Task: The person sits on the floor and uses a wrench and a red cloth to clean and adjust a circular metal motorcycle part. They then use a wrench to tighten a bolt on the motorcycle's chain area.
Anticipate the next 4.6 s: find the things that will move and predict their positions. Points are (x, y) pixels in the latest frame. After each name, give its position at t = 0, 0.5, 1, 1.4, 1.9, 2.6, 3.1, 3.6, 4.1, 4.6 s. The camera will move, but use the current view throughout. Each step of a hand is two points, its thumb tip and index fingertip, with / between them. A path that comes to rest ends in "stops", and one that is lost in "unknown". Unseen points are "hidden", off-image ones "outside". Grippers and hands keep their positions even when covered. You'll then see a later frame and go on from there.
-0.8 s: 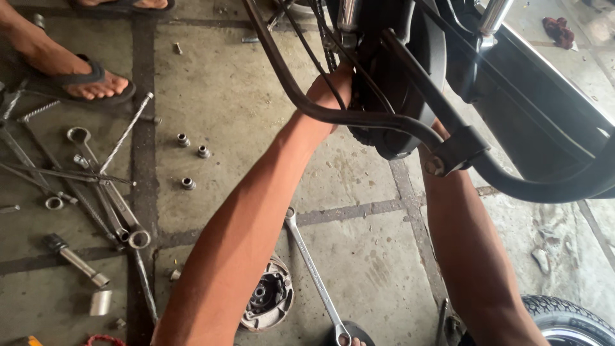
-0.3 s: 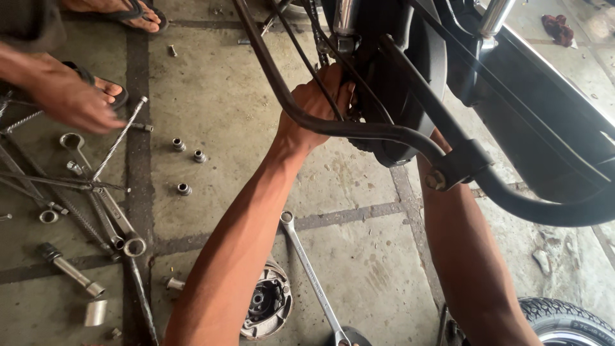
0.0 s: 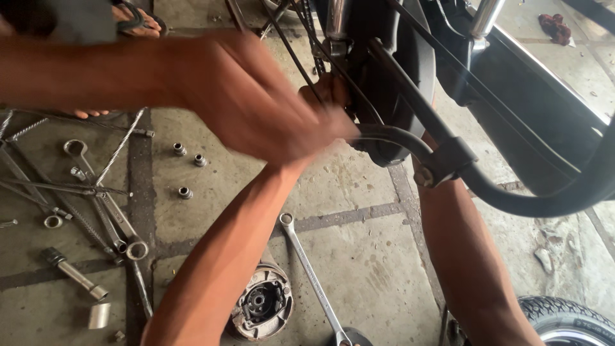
black plastic chain cover: (408, 82) (410, 74) (484, 61) (480, 92) (485, 100) stops
left hand: (365, 78)/(369, 66) (342, 87)/(415, 173) (342, 190)/(352, 168) (321, 192)/(305, 182) (323, 183)/(313, 157) (329, 103)/(338, 113) (356, 97)/(356, 104) (315, 138)/(312, 142) (290, 163)/(276, 152) (317, 124)/(320, 121)
right hand: (399, 88)/(390, 76) (408, 87)/(399, 76) (422, 93)/(411, 83) (430, 86)/(419, 79) (444, 75)/(431, 70) (422, 111)/(411, 110) (378, 147)/(366, 149) (351, 180)/(342, 184) (467, 56)/(444, 55) (426, 54)/(402, 51)

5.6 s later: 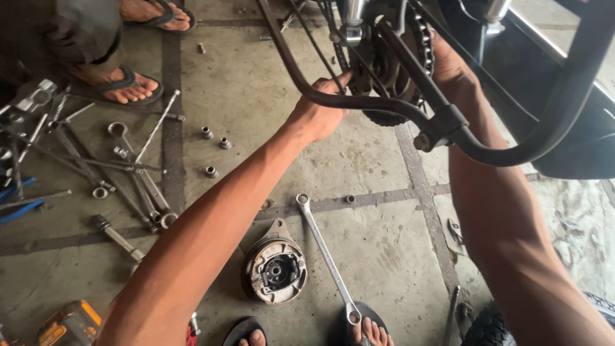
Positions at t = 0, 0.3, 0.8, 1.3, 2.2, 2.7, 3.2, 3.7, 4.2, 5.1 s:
motorcycle drive chain: (427, 46) (424, 47) (429, 43) (430, 43) (433, 41) (440, 36) (436, 29) stops
left hand: (346, 101)/(354, 69) (346, 109)/(358, 65) (347, 105)/(360, 72) (359, 103)/(367, 60) (355, 94)/(368, 75) (359, 94)/(366, 85) (335, 86)/(337, 82) (342, 79)/(338, 77) (357, 58)/(366, 83) (375, 67)/(377, 85)
right hand: (428, 32)/(401, 31) (427, 37)/(401, 43) (437, 43)/(409, 56) (420, 56)/(428, 38) (436, 36)/(426, 56) (435, 51)/(425, 62) (440, 60)/(450, 41) (418, 61)/(448, 49) (415, 56)/(438, 57) (420, 65)/(437, 60)

